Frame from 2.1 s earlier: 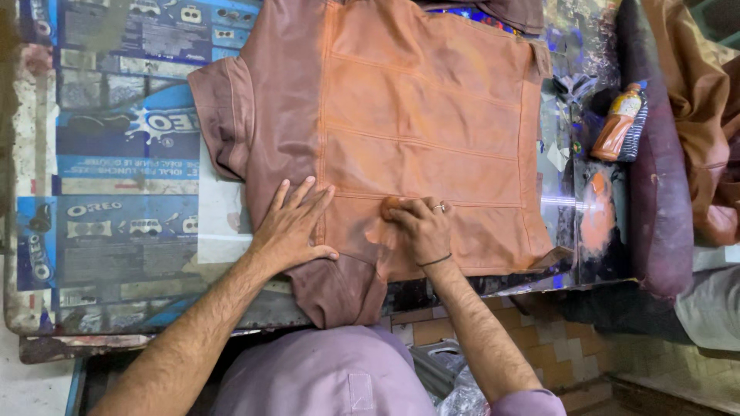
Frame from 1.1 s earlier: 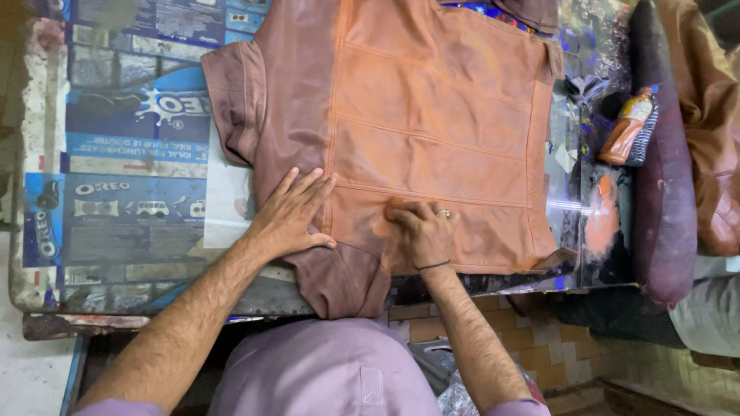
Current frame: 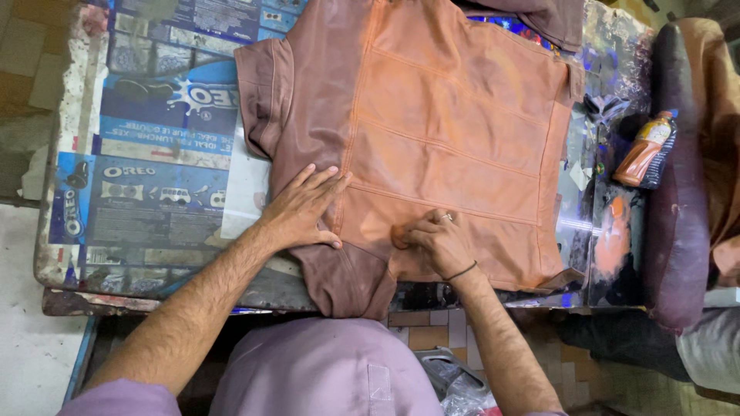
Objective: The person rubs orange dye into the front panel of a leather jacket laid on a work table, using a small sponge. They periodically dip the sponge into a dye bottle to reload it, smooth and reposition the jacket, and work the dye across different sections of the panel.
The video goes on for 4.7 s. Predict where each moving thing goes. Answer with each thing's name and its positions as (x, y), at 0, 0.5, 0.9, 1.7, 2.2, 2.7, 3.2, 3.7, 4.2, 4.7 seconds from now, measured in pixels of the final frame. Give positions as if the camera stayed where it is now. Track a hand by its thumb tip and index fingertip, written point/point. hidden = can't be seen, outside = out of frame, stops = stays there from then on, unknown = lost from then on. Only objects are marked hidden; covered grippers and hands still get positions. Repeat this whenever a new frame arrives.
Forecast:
small orange sponge: (400, 236) (365, 223) (356, 223) (363, 217) (364, 238) (384, 233) (353, 237) (405, 220) (340, 224) (457, 224)
left hand: (338, 253)/(347, 174) (333, 250)/(339, 174) (328, 256)/(341, 176) (325, 256)/(339, 174) (325, 254)/(341, 171) (327, 256)/(341, 173) (325, 255)/(340, 171) (324, 255)/(338, 174) (325, 248)/(329, 171) (332, 246)/(344, 210)
right hand: (409, 248)/(402, 239) (379, 235)/(367, 230) (368, 234)/(359, 226) (367, 236)/(358, 225) (373, 251)/(362, 242) (391, 253)/(383, 238) (371, 251)/(350, 241) (421, 241)/(404, 228) (358, 237)/(340, 224) (456, 240)/(460, 227)

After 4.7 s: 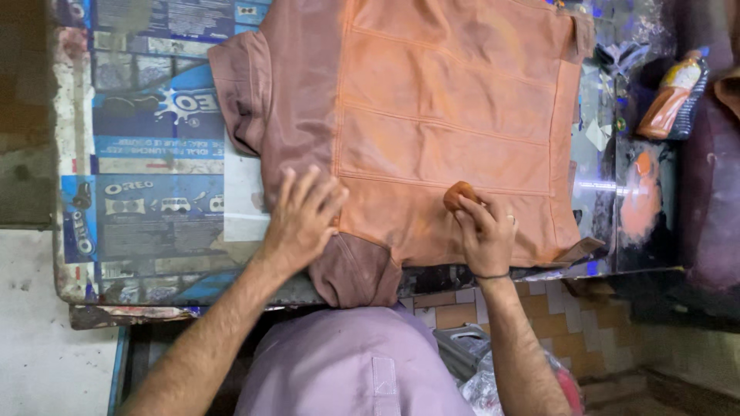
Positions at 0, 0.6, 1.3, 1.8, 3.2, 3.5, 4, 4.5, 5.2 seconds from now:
small orange sponge: (459, 196) (485, 250) (497, 254) (447, 233) (386, 242) (375, 245) (381, 253) (426, 263) (437, 239)
left hand: (332, 233)/(339, 195) (395, 304)/(392, 262) (362, 289)/(356, 276) (386, 311)/(386, 270) (382, 314)/(382, 273) (383, 313)/(384, 272) (381, 313)/(383, 272) (381, 308)/(380, 276) (391, 312)/(396, 292)
right hand: (459, 213)/(462, 200) (500, 257)/(505, 242) (512, 258)/(511, 238) (448, 252)/(451, 240) (400, 265)/(383, 257) (396, 263)/(386, 255) (398, 266)/(389, 258) (443, 274)/(429, 269) (441, 264)/(432, 246)

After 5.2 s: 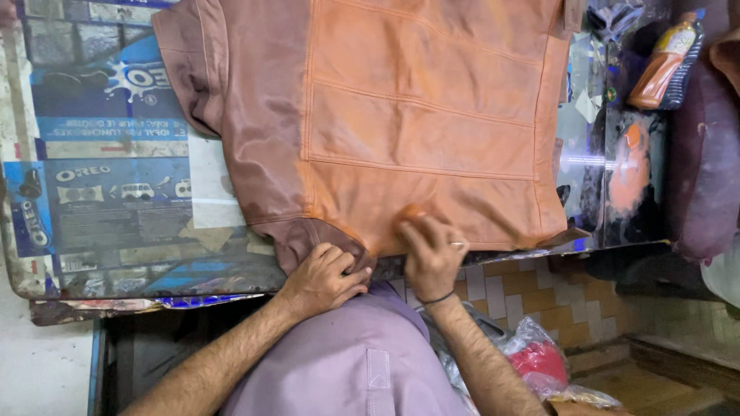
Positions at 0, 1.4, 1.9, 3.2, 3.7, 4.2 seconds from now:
small orange sponge: (410, 217) (335, 176) (443, 226) (654, 178) (708, 144) (661, 176)
brown and orange leather jacket: (379, 97) (371, 98) (357, 95) (391, 91) stops
left hand: (363, 293)/(368, 272) (308, 261)/(309, 241) (306, 258)/(306, 239) (303, 209)/(270, 204) unknown
right hand: (415, 242)/(405, 224) (337, 202)/(325, 178) (444, 240)/(437, 222) (643, 192)/(657, 181) (698, 147)/(708, 137) (678, 172)/(683, 162)

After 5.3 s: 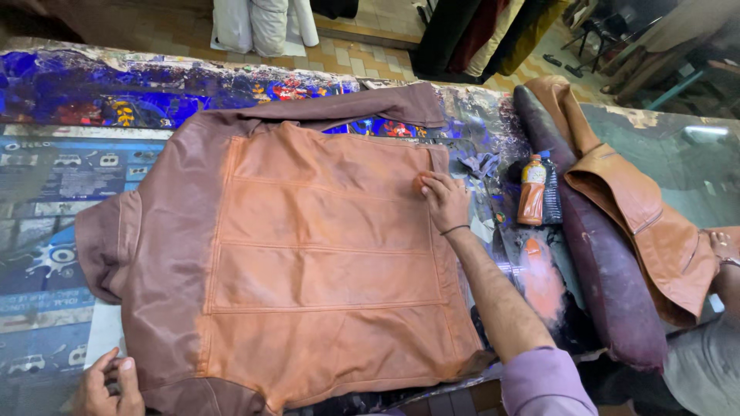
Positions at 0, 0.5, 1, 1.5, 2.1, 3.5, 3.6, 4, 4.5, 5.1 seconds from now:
small orange sponge: (422, 184) (419, 159) (416, 180) (404, 170) (421, 175) (334, 132) (318, 144) (362, 152) (341, 152) (347, 157)
left hand: (132, 343)/(117, 342) (149, 339)/(124, 336) (147, 340)/(120, 336) (143, 341)/(117, 340) (147, 341)/(122, 337) (144, 349)/(121, 340) (142, 348)/(119, 339) stops
right hand: (421, 194)/(420, 186) (409, 164)/(401, 156) (419, 183)/(408, 181) (409, 171)/(398, 168) (414, 187)/(409, 181) (332, 142)/(325, 138) (328, 143)/(321, 139) (360, 167)/(352, 164) (342, 162)/(336, 159) (350, 163)/(346, 158)

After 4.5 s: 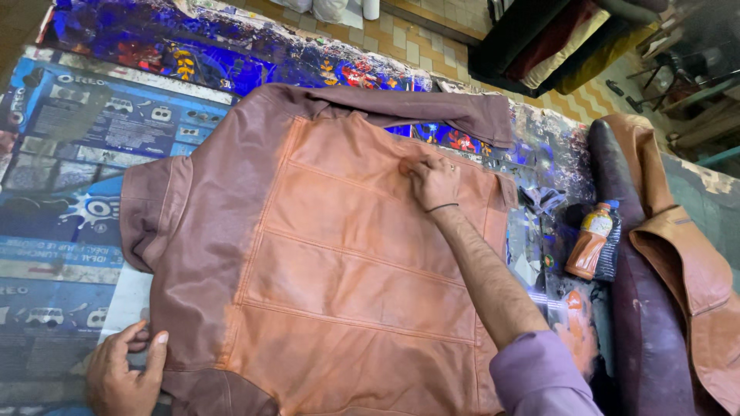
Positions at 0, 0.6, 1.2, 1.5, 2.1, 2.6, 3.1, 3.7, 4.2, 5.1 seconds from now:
small orange sponge: (408, 166) (414, 174) (380, 162) (386, 153) (380, 175) (366, 160) (422, 196) (403, 182) (401, 171) (450, 219)
right hand: (406, 177)/(401, 172) (416, 181)/(413, 174) (392, 163)/(391, 156) (396, 155)/(389, 150) (393, 180)/(390, 172) (380, 169)/(374, 163) (427, 205)/(422, 199) (408, 188)/(408, 181) (404, 178)/(402, 173) (456, 223)/(457, 217)

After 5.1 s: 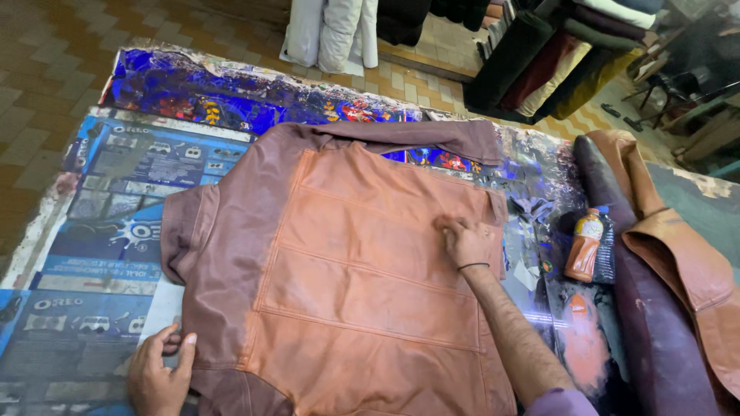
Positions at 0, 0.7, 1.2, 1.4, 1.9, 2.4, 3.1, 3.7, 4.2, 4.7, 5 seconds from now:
small orange sponge: (444, 224) (587, 369) (587, 404) outside (643, 383) (636, 362) (625, 339) (633, 384) outside outside outside
brown and orange leather jacket: (340, 263) (340, 263) (340, 263) (340, 263) (340, 263) (323, 271) (319, 266) (319, 269) (311, 269) (300, 265) (298, 264)
left hand: (193, 338)/(176, 326) (197, 352)/(181, 341) (213, 378)/(201, 366) (247, 399)/(230, 392) outside outside outside outside outside/(518, 412) (501, 400)/(496, 401) (497, 398)/(492, 401)
right hand: (450, 227)/(450, 222) (578, 367)/(599, 366) (579, 411)/(601, 399) outside (638, 390)/(649, 379) (632, 370)/(645, 359) (623, 344)/(631, 333) (623, 391)/(629, 380) outside outside outside

